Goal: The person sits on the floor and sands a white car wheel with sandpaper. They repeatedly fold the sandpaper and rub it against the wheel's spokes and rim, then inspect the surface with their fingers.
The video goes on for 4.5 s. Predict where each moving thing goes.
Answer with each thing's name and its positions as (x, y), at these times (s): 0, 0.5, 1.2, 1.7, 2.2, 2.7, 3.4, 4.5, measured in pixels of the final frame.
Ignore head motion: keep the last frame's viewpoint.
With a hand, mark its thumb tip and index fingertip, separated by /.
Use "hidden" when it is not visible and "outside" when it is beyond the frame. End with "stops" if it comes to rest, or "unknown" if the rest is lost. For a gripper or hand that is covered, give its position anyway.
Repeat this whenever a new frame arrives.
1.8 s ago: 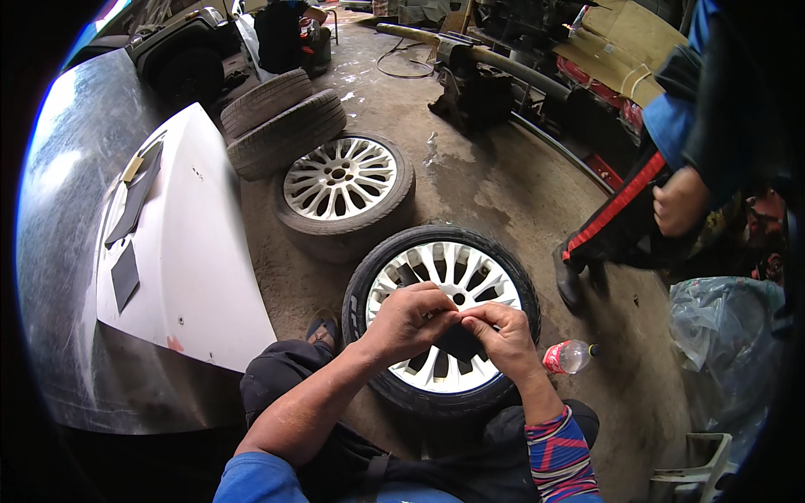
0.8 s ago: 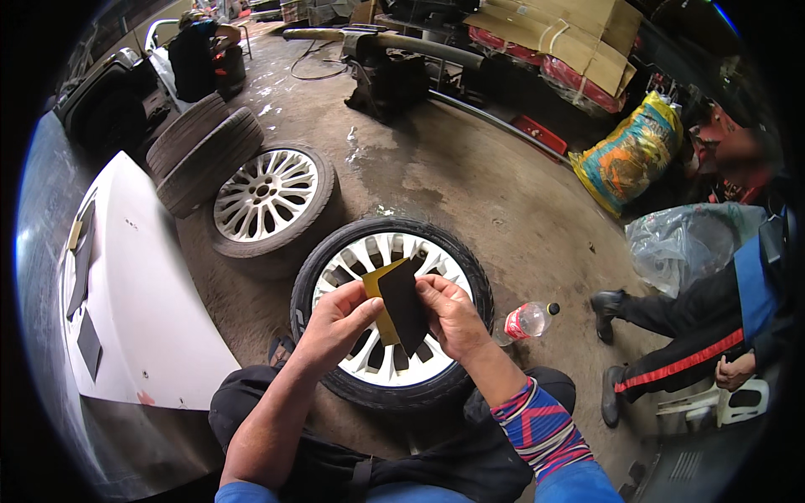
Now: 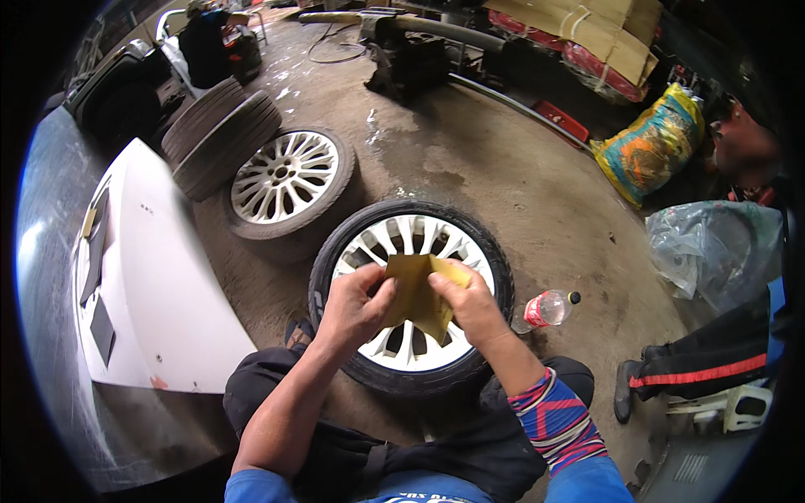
left hand: (394, 281)/(391, 279) (414, 286)/(405, 268) (419, 298)/(416, 291) (417, 295)/(413, 287) (418, 298)/(413, 295) (414, 293)/(409, 291) (405, 278)/(400, 275) (413, 283)/(402, 266)
right hand: (432, 276)/(425, 266) (435, 275)/(426, 263) (425, 290)/(427, 278) (436, 287)/(433, 279) (433, 293)/(432, 292) (443, 288)/(443, 281) (452, 269)/(451, 274) (443, 274)/(433, 274)

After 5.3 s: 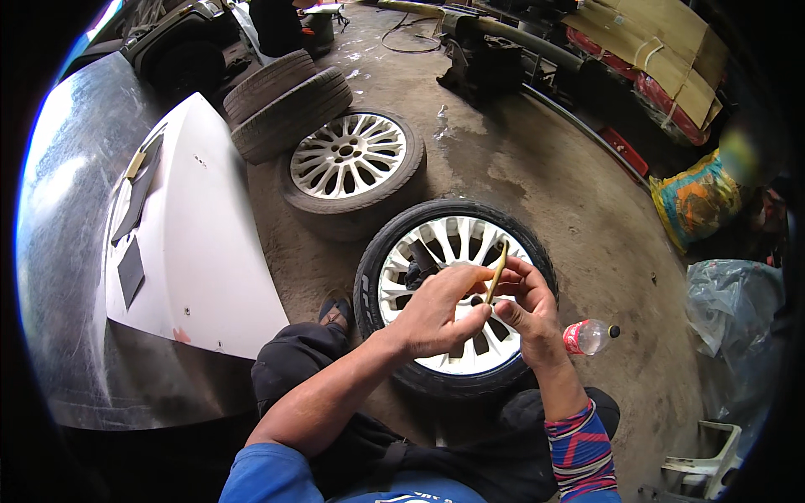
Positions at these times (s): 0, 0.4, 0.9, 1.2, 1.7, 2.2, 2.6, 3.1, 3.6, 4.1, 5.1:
black and yellow sandpaper: (497, 273) (498, 289) (505, 277) (497, 277) (490, 287) (498, 306) (491, 314) (494, 300) (502, 286) (463, 292) (480, 335)
left hand: (493, 312)/(493, 277) (496, 319)/(496, 289) (461, 289)/(469, 283) (450, 264)/(445, 252) (481, 295)/(479, 288) (483, 294)/(477, 289) (479, 297)/(468, 293) (476, 277)/(471, 283) (473, 275)/(480, 271) (468, 273)/(467, 272) (481, 311)/(485, 293)
right hand: (500, 302)/(503, 259) (497, 300)/(493, 266) (523, 280)/(505, 267) (519, 285)/(507, 269) (510, 279)/(523, 257) (522, 280)/(519, 275) (510, 287)/(507, 283) (520, 275)/(514, 274) (534, 269)/(524, 265) (488, 286)/(480, 283) (493, 314)/(487, 311)

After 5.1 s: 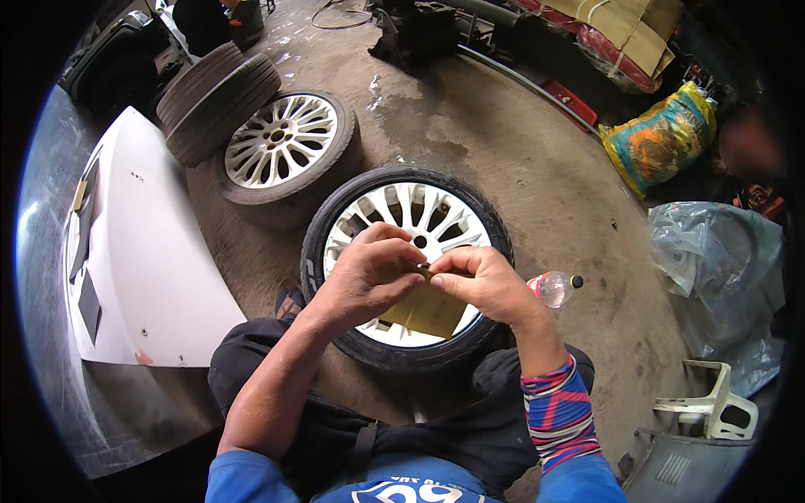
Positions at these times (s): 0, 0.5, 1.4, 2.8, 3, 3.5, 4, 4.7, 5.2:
black and yellow sandpaper: (424, 306) (427, 285) (414, 305) (410, 267) (410, 268) (413, 264) (451, 244) (464, 219) (532, 204)
small black and yellow sandpaper piece: hidden hidden hidden hidden hidden hidden (386, 225) (402, 209) (293, 182)
left hand: (419, 280)/(421, 261) (413, 276)/(414, 267) (419, 273)/(417, 274) (398, 223)/(402, 229) (398, 221)/(401, 227) (398, 214)/(405, 224) (383, 196)/(395, 202) (399, 213)/(401, 222) (279, 184)/(287, 184)
right hand: (434, 282)/(429, 278) (436, 276)/(436, 272) (432, 278)/(438, 280) (449, 239)/(443, 247) (446, 237)/(440, 244) (448, 231)/(444, 241) (478, 214)/(470, 217) (469, 226)/(464, 229) (551, 202)/(544, 197)

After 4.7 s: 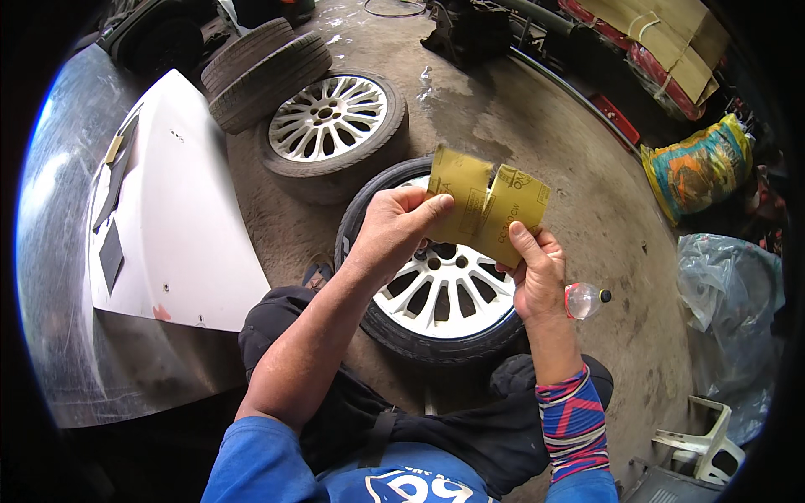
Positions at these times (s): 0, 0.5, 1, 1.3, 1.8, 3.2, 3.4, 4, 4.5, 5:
black and yellow sandpaper: (513, 215) (578, 211) (512, 195) (422, 286) (384, 246) (508, 257) (501, 240) (482, 243) (480, 243) (468, 248)
small black and yellow sandpaper piece: (455, 196) (347, 156) (358, 267) (395, 256) (143, 228) hidden hidden hidden hidden hidden
left hand: (453, 199)/(451, 209) (332, 155)/(340, 157) (340, 280)/(348, 262) (381, 310)/(382, 296) (151, 274)/(153, 270) (493, 291)/(517, 226) (494, 278)/(505, 206) (488, 272)/(482, 260) (484, 249)/(483, 258) (473, 254)/(475, 259)
right hand: (517, 222)/(512, 225) (596, 211)/(589, 206) (518, 204)/(515, 194) (410, 270)/(396, 253) (398, 294)/(394, 282) (514, 253)/(505, 263) (512, 239)/(501, 241) (497, 242)/(493, 223) (495, 235)/(490, 224) (481, 239)/(479, 234)

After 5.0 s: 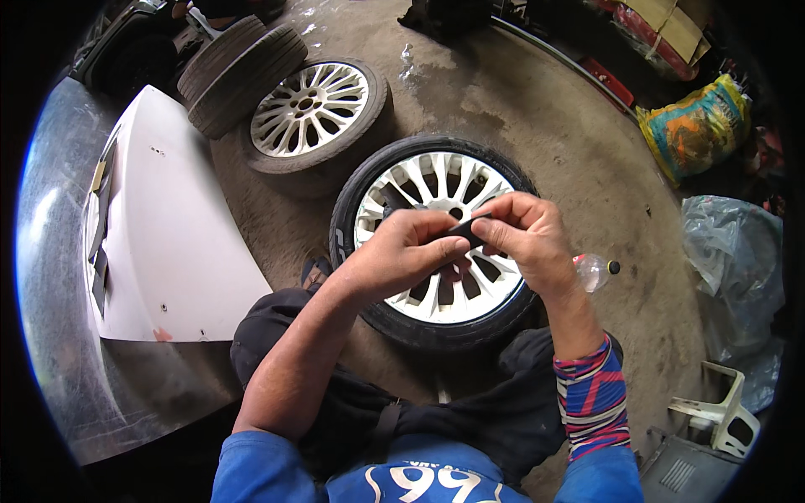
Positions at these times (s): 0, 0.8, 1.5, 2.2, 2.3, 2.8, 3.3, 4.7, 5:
black and yellow sandpaper: (463, 234) (446, 246) (462, 259) (431, 265) (409, 286) (428, 305) (429, 299) hidden hidden
left hand: (468, 241)/(471, 244) (462, 258)/(459, 255) (451, 259)/(459, 256) (443, 272)/(442, 264) (423, 288)/(423, 281) (422, 317)/(432, 306) (429, 310)/(429, 302) (420, 308)/(409, 310) (425, 304)/(413, 304)
right hand: (476, 223)/(473, 218) (469, 241)/(465, 235) (479, 251)/(476, 240) (527, 248)/(526, 239) (541, 268)/(539, 269) (524, 311)/(519, 324) (519, 312)/(514, 323) stops

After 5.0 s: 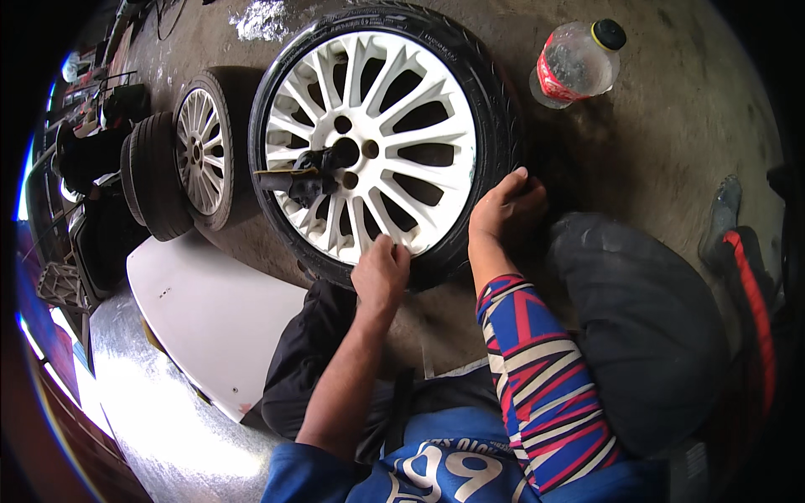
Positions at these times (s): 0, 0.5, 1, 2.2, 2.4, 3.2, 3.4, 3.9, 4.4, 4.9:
black and yellow sandpaper: hidden (388, 223) (396, 240) (384, 219) (384, 227) (387, 232) (381, 214) (396, 246) hidden hidden
left hand: (400, 236)/(389, 245) (398, 232)/(385, 243) (400, 238)/(385, 251) (397, 238)/(382, 217) (407, 245)/(380, 224) (400, 242)/(387, 213) (398, 236)/(380, 207) (397, 257)/(391, 226) (417, 247)/(414, 228) (420, 246)/(424, 240)
right hand: (521, 168)/(530, 182) (522, 169)/(531, 181) (525, 169)/(535, 183) (536, 165)/(543, 177) stops

